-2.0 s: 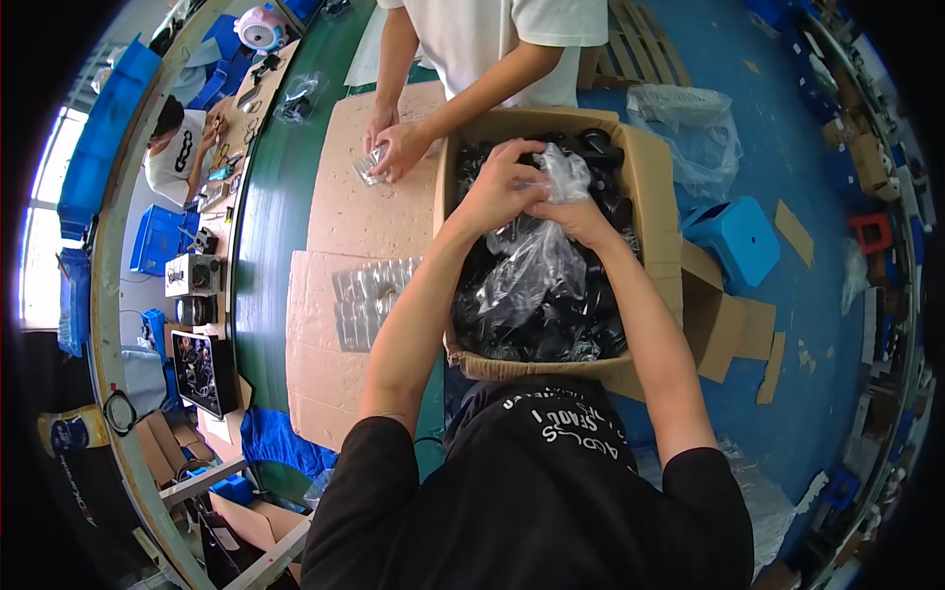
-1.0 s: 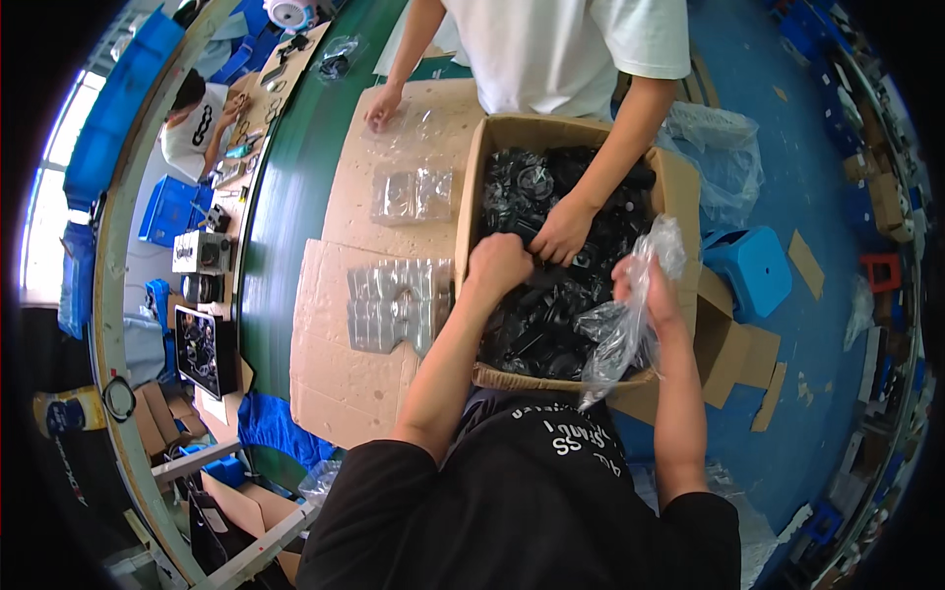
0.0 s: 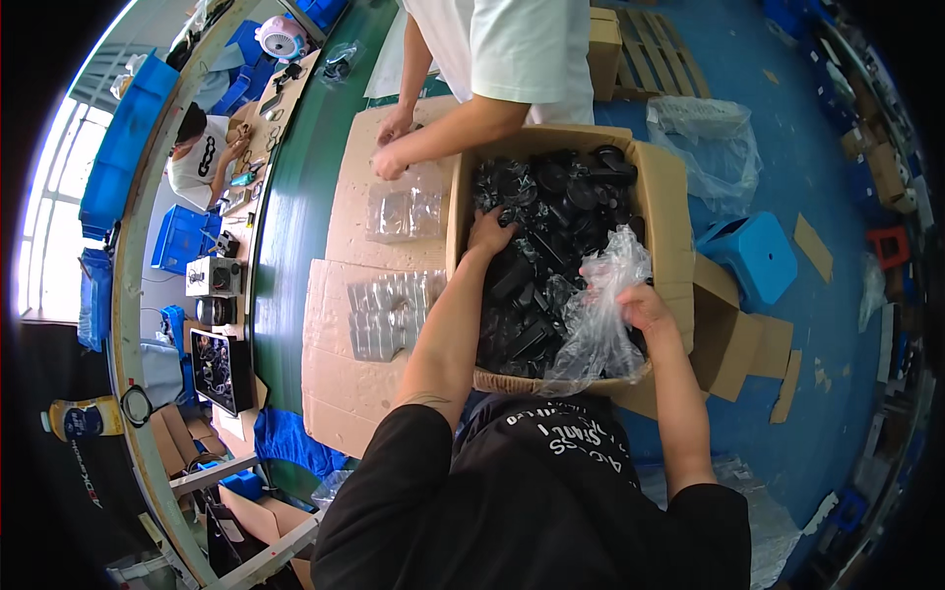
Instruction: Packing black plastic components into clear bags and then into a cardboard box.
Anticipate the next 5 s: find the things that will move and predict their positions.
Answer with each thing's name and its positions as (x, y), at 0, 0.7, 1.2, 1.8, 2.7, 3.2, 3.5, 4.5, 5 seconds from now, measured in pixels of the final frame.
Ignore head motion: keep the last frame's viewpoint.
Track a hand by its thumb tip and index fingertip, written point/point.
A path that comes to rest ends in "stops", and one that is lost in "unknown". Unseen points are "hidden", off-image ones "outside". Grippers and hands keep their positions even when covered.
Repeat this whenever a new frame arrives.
bunch of clear plastic bags: (605, 302) (599, 262) (629, 298) (639, 295) (618, 280) (634, 241) (653, 258) (640, 283) (612, 250)
left hand: (514, 229)/(501, 209) (582, 219)/(587, 213) (508, 245)/(501, 236) (526, 222)/(519, 207) (603, 233)/(611, 200) (593, 249)/(584, 205) (522, 228)/(513, 208) (546, 231)/(541, 232) (590, 213)/(599, 200)
right hand: (625, 291)/(601, 264) (573, 242)/(567, 218) (628, 283)/(632, 269) (637, 288)/(639, 281) (614, 241)/(610, 227) (629, 200)/(625, 198) (648, 227)/(649, 219) (630, 263)/(627, 253) (601, 217)/(598, 195)

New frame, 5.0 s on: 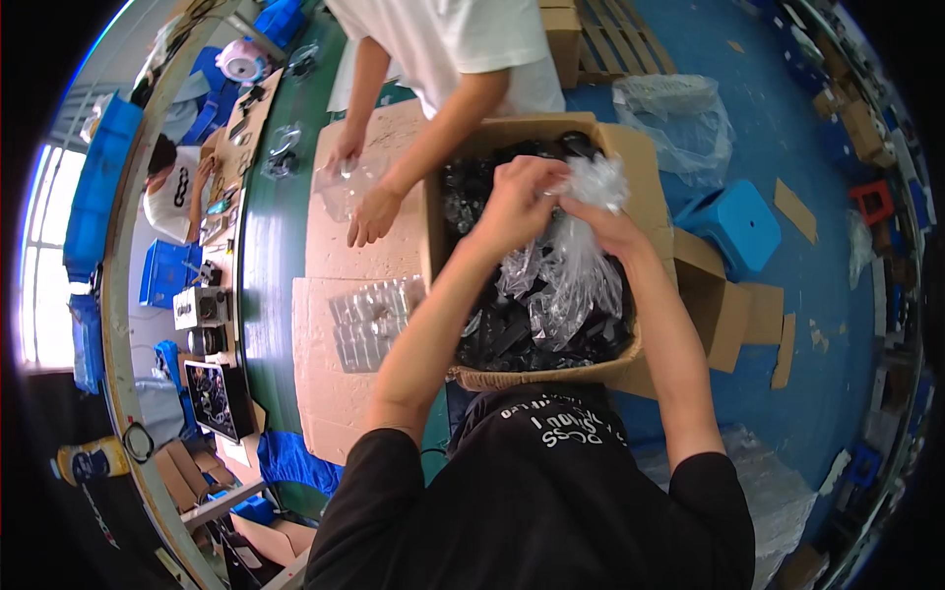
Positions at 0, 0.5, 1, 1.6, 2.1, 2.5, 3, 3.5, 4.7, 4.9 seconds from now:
bunch of clear plastic bags: (583, 236) (616, 233) (615, 275) (590, 262) (612, 254) (601, 212) (582, 213) (565, 210) (581, 271) (588, 266)
bagged black plastic component: hidden hidden hidden (517, 221) (555, 260) (551, 227) (535, 236) hidden hidden hidden
left hand: (556, 202)/(563, 188) (475, 207)/(464, 204) (475, 200)/(464, 201) (534, 267)/(530, 277) (547, 297)/(536, 290) (519, 278)/(514, 282) (531, 237)/(510, 204) (555, 219)/(560, 221) (569, 205)/(566, 195) (569, 242)/(565, 203)
right hand: (568, 204)/(563, 183) (603, 212)/(614, 197) (589, 280)/(601, 261) (572, 238)/(567, 221) (588, 235)/(580, 214) (596, 190)/(593, 165) (572, 213)/(568, 185) (554, 200)/(552, 187) (563, 234)/(563, 218) (575, 232)/(573, 219)

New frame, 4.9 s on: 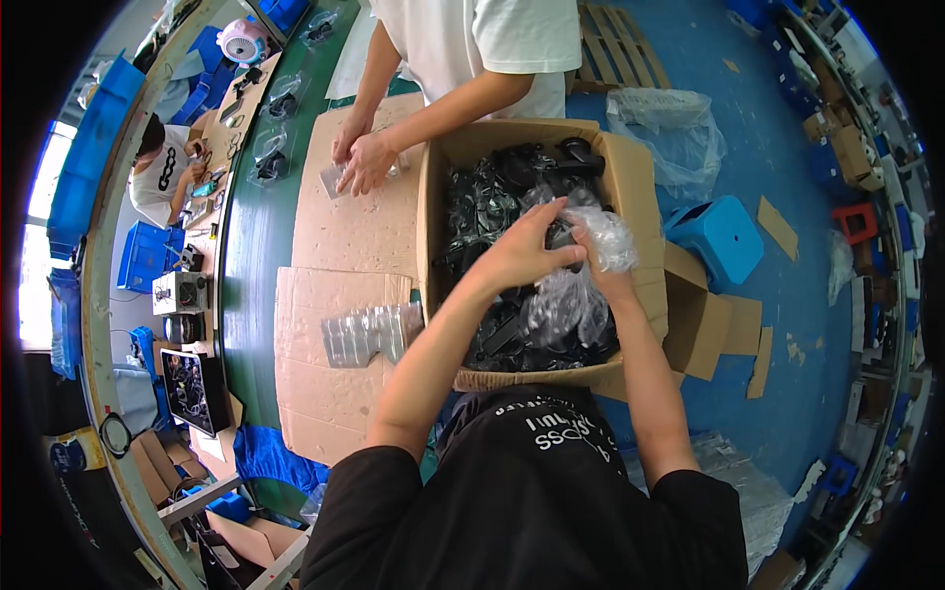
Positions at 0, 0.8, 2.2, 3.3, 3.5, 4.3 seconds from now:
bunch of clear plastic bags: (588, 268) (590, 270) (584, 299) (629, 301) (627, 290) (647, 309)
left hand: (570, 243)/(567, 206) (592, 232)/(564, 179) (540, 248)/(546, 228) (597, 320)/(595, 313) (580, 311)/(573, 314) (460, 192)/(450, 190)
right hand: (577, 234)/(576, 222) (594, 220)/(590, 219) (568, 254)/(582, 244) (606, 274)/(589, 267) (623, 273)/(609, 276) (640, 295)/(631, 307)

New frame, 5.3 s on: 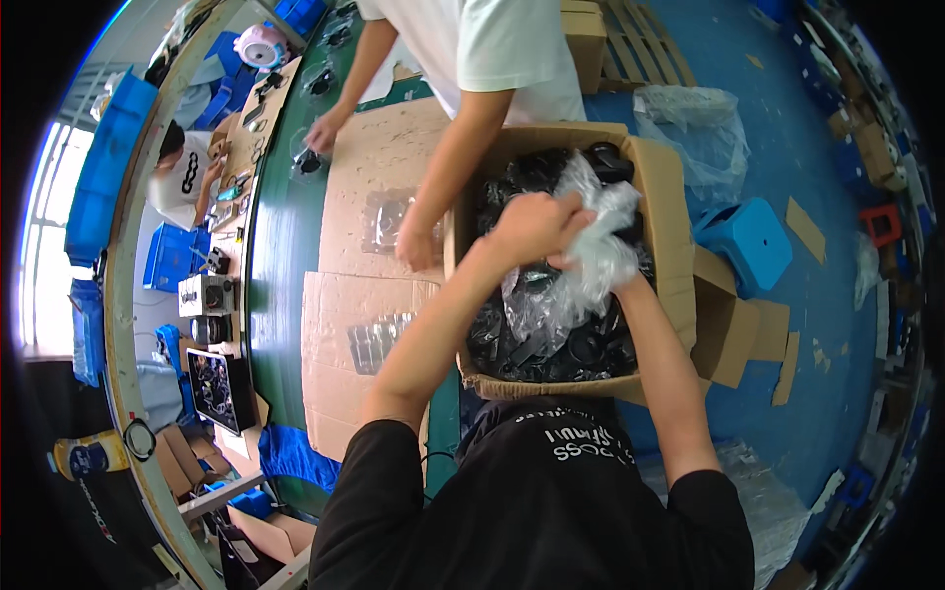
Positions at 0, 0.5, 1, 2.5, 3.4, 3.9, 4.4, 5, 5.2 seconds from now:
bunch of clear plastic bags: (594, 248) (647, 251) (638, 241) (654, 231) (615, 335) (656, 281) (656, 271) (630, 266) (635, 289)
bagged black plastic component: (539, 302) (581, 249) (581, 261) (566, 268) hidden hidden hidden hidden hidden
left hand: (585, 219)/(566, 217) (555, 239)/(547, 195) (563, 240)/(577, 210) (574, 294)/(576, 300) (510, 220)/(502, 212) (517, 223)/(501, 209) (502, 188)/(503, 193) (604, 251)/(609, 241) (606, 246)/(607, 242)
right hand: (559, 260)/(556, 226) (624, 243)/(630, 218) (627, 233)/(619, 202) (653, 247)/(665, 223) (618, 321)/(609, 304) (657, 265)/(640, 264) (648, 268)/(648, 249) (627, 253)/(600, 245) (640, 271)/(618, 261)

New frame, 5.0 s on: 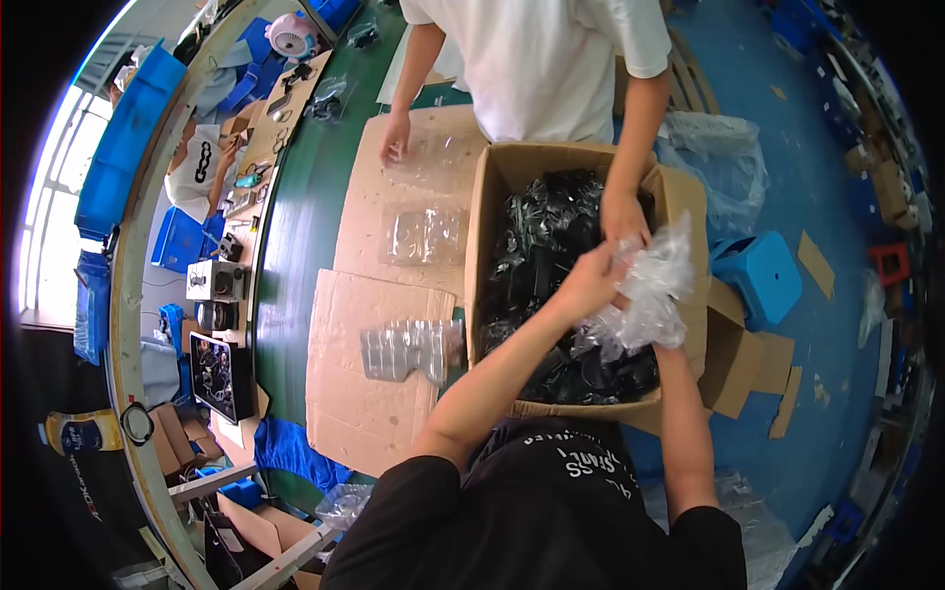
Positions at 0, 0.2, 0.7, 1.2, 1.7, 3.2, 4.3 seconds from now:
bunch of clear plastic bags: (647, 292) (649, 315) (666, 363) (668, 341) (620, 235) (636, 266) (687, 377)
bagged black plastic component: hidden hidden hidden (529, 201) (569, 286) hidden hidden
left hand: (624, 276)/(630, 267) (627, 271)/(627, 267) (545, 195)/(534, 190) (535, 207)/(531, 191) (575, 239)/(584, 218) (533, 187)/(536, 198) (564, 211)/(559, 204)
right hand: (644, 278)/(618, 269) (654, 297)/(633, 286) (681, 358)/(667, 342) (662, 336)/(666, 320) (593, 256)/(598, 215) (638, 259)/(626, 232) (676, 378)/(683, 364)

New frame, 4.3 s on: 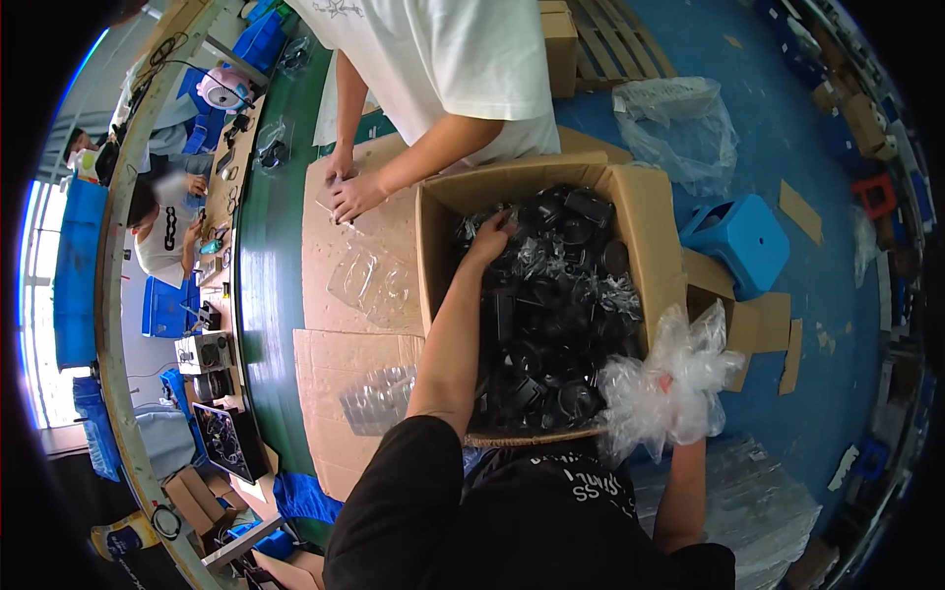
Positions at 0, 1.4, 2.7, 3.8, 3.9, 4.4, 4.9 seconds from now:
bunch of clear plastic bags: (670, 383) (568, 300) (612, 252) (675, 362) (653, 341) (683, 326) hidden
left hand: (514, 227)/(508, 219) (521, 270)/(534, 254) (494, 324)/(508, 322) (545, 454)/(553, 420) (540, 452)/(547, 419) (559, 441)/(567, 409) (500, 257)/(494, 247)
right hand: (659, 387)/(664, 370) (558, 288)/(551, 244) (635, 201)/(614, 188) (687, 359)/(687, 361) (670, 345)/(663, 350) (702, 342)/(707, 333) (588, 402)/(585, 389)

